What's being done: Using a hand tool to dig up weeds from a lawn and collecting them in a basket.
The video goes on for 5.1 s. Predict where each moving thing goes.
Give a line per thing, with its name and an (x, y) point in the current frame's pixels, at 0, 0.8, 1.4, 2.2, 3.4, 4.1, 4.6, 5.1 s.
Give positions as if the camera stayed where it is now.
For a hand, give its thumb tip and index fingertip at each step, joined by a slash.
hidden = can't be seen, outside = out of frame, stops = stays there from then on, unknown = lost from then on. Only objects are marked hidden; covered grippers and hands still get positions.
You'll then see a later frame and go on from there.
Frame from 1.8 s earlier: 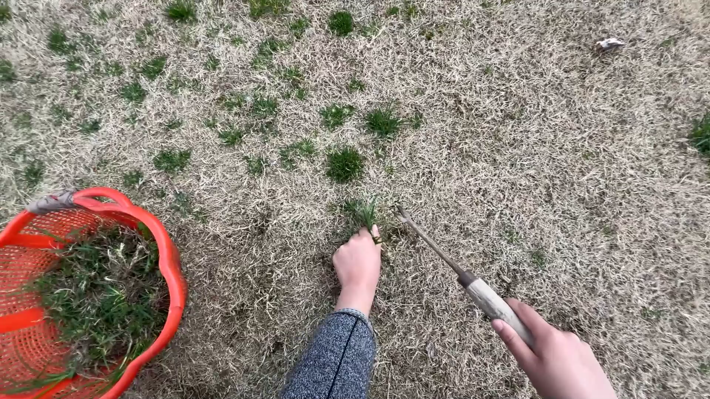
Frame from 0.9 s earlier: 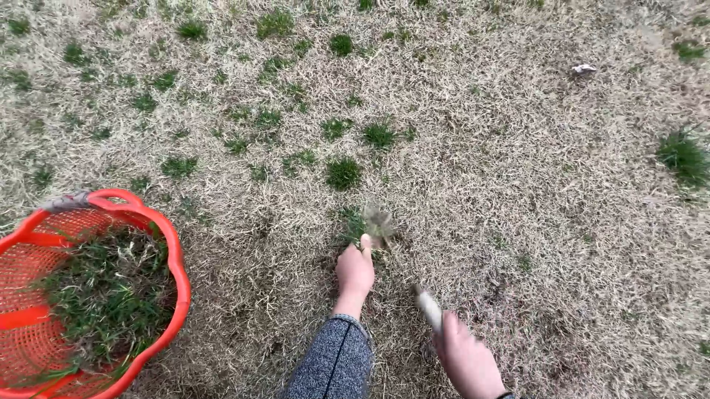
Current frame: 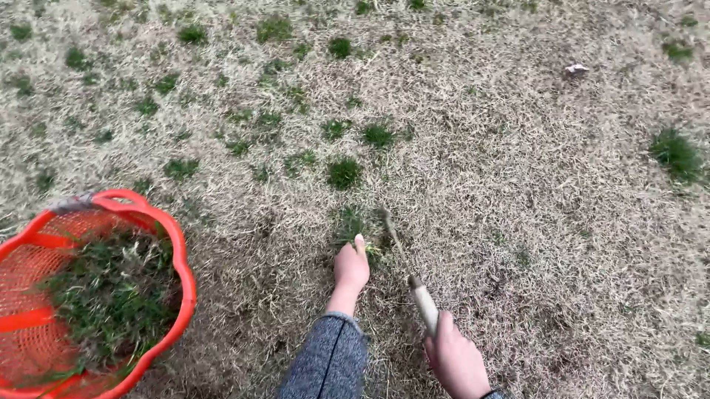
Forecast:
forked hand weeder with pale handle: (414, 283) (410, 291) (443, 286) (430, 287) (447, 277) (440, 244) (394, 292) (393, 300)
green weed clump with soil roots: (356, 232) (356, 233) (357, 231) (364, 228) (378, 225) (385, 232) (378, 234) (378, 234)
left hand: (359, 237)/(366, 260) (355, 236)/(364, 259) (356, 234)/(362, 258) (362, 228)/(365, 252) (380, 236)/(383, 257) (392, 266)/(387, 255) (295, 240)/(291, 230) (298, 235)/(296, 229)
right hand: (426, 332)/(439, 327) (421, 341)/(433, 332) (428, 330)/(447, 321) (423, 335)/(443, 323) (442, 333)/(457, 330) (441, 304)/(465, 290) (405, 349)/(422, 319) (403, 350)/(417, 354)

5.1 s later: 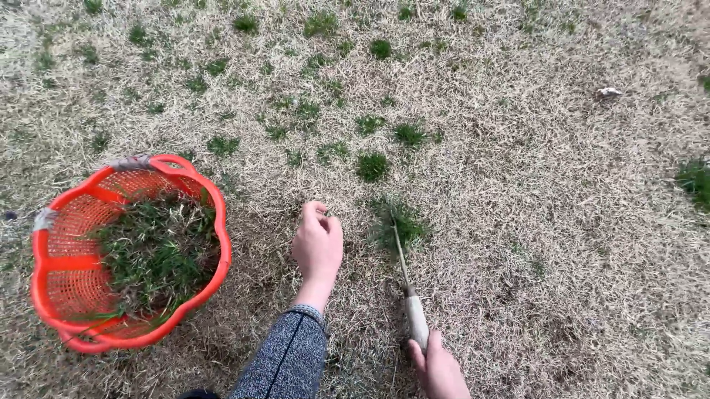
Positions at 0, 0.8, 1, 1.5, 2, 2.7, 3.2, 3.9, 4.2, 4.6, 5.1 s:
forked hand weeder with pale handle: (409, 290) (341, 282) stops
left hand: (327, 218)/(326, 212) (360, 239)/(367, 236) (353, 241)/(361, 237) (387, 263)/(390, 226) (384, 275)/(387, 233) (383, 262)/(388, 233) (380, 279)/(386, 231) (393, 242)/(392, 239) (385, 237)/(389, 235) (385, 239)/(387, 238) (389, 233)/(395, 235)
right hand: (412, 343)/(425, 348) (382, 243)/(381, 214) (394, 238)/(396, 235) (403, 228)/(406, 227) (391, 237)/(410, 237) (393, 240)/(410, 250) (398, 244)/(412, 249) (395, 232)/(408, 239) (400, 240)/(405, 243) (401, 242)/(410, 245) (411, 245)/(421, 256)

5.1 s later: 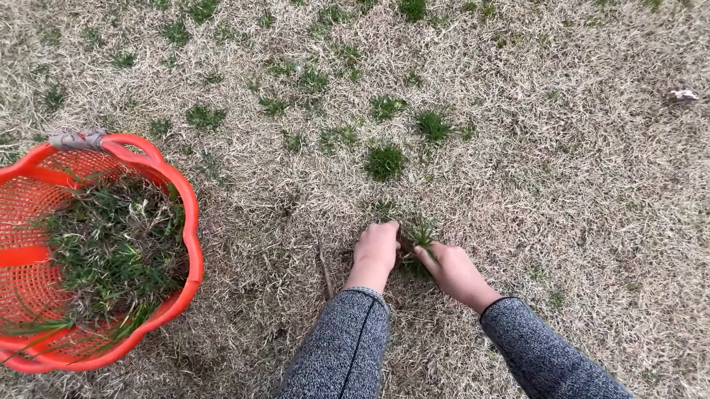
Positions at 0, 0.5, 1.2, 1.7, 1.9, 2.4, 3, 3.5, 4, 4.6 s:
forked hand weeder with pale handle: (330, 296) (330, 296) (330, 296) (330, 296) (330, 296) (330, 352) (506, 353) (452, 352) (471, 345) (473, 347)
green weed clump with soil roots: (417, 243) (432, 252) (473, 179) (385, 256) (379, 255) (387, 237) (400, 224) (398, 236) stops
left hand: (394, 240)/(400, 241) (398, 245)/(393, 242) (375, 210)/(382, 231) (406, 245)/(385, 257) (393, 267)/(386, 244) (390, 252)/(384, 227) (395, 229)/(388, 228) (387, 244)/(380, 240) (384, 248)/(381, 245) (381, 249)/(379, 247)
right hand: (417, 259)/(427, 271) (448, 261)/(448, 264) (479, 204)/(477, 208) (389, 278)/(393, 273) (380, 320)/(384, 312) (335, 394)/(349, 373) (462, 344)/(461, 327) (431, 358)/(446, 357) (446, 352)/(454, 347) (442, 352)/(452, 347)

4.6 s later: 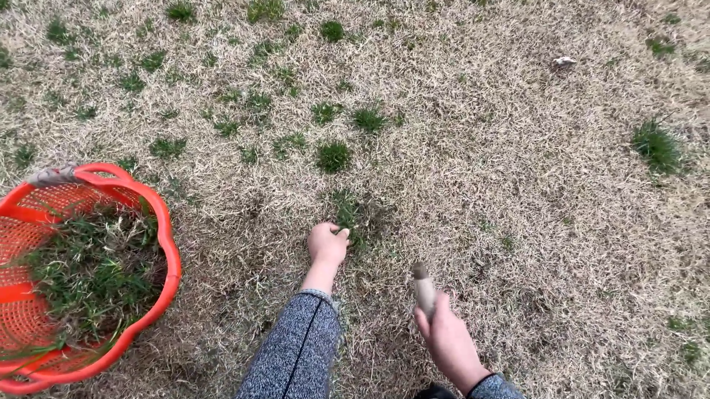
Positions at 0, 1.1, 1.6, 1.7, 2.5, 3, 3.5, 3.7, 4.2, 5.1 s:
forked hand weeder with pale handle: (419, 270) (427, 263) (427, 264) (424, 263) (431, 257) (430, 268) (396, 281) (426, 266) (429, 264) (425, 252)
green weed clump with soil roots: (357, 218) (350, 224) (347, 222) (347, 222) (357, 228) (356, 229) (362, 234) (360, 237) (359, 240) (333, 192)
left hand: (347, 234)/(346, 233) (337, 243)/(329, 243) (336, 240)/(330, 235) (350, 234)/(335, 209) (342, 235)/(340, 227) (341, 231)/(346, 226) (343, 251)/(351, 244) (339, 262)/(348, 242) (338, 267)/(347, 241) (327, 213)/(329, 216)
right hand: (416, 309)/(427, 305) (423, 308)/(433, 302) (426, 306)/(434, 309) (425, 306)/(431, 310) (426, 303)/(436, 293) (422, 306)/(435, 294) (410, 323)/(419, 316) (424, 310)/(436, 300) (425, 303)/(437, 290) (431, 294)/(435, 293)

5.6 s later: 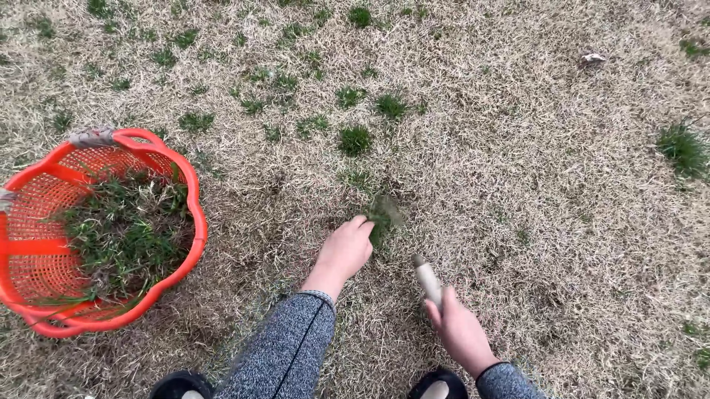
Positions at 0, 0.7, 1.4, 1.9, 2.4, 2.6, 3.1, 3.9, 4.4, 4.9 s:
forked hand weeder with pale handle: (418, 260) (468, 253) (441, 252) (438, 263) (426, 258) (458, 256) (423, 275) (416, 266) (447, 225) (402, 133)
green weed clump with soil roots: (380, 219) (376, 219) (379, 215) (370, 199) (368, 213) (370, 214) (370, 211) (348, 215) (332, 162) (168, 116)
left hand: (370, 240)/(373, 228) (360, 250)/(360, 219) (360, 246)/(358, 217) (355, 209)/(357, 207) (355, 234)/(359, 229) (356, 235)/(361, 236) (363, 232)/(362, 226) (332, 236)/(338, 237) (314, 169)/(319, 173) (117, 119)/(112, 118)
right hand: (427, 302)/(436, 304) (451, 296)/(460, 290) (449, 304)/(461, 294) (449, 298)/(453, 287) (431, 293)/(439, 280) (440, 285)/(445, 282) (424, 312)/(433, 306) (419, 300)/(426, 295) (453, 265)/(454, 264) (444, 181)/(450, 156)

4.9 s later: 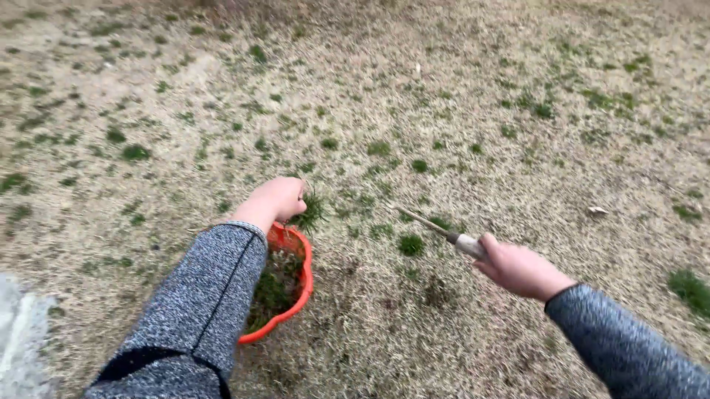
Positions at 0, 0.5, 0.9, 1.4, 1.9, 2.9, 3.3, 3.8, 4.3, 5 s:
forked hand weeder with pale handle: (451, 236) (451, 238) (443, 238) (434, 291) (450, 288) (417, 326) stops
green weed clump with soil roots: (308, 209) (263, 254) (254, 264) stops
left hand: (301, 207)/(295, 206) (248, 240)/(246, 235) (263, 243)/(258, 249) (316, 259)/(310, 251) (314, 268)/(313, 263) (330, 272)/(329, 277) (330, 266)/(332, 272) (364, 267)/(366, 272) (367, 281)/(370, 287) (367, 279)/(369, 285)
right hand: (478, 268)/(482, 254) (472, 261)/(481, 260) (462, 261)/(468, 254) (453, 308)/(452, 295) (462, 307)/(464, 294) (418, 345)/(418, 334) (414, 360)/(423, 373) (417, 311)/(430, 324) (408, 268)/(417, 267) (414, 272)/(424, 279)

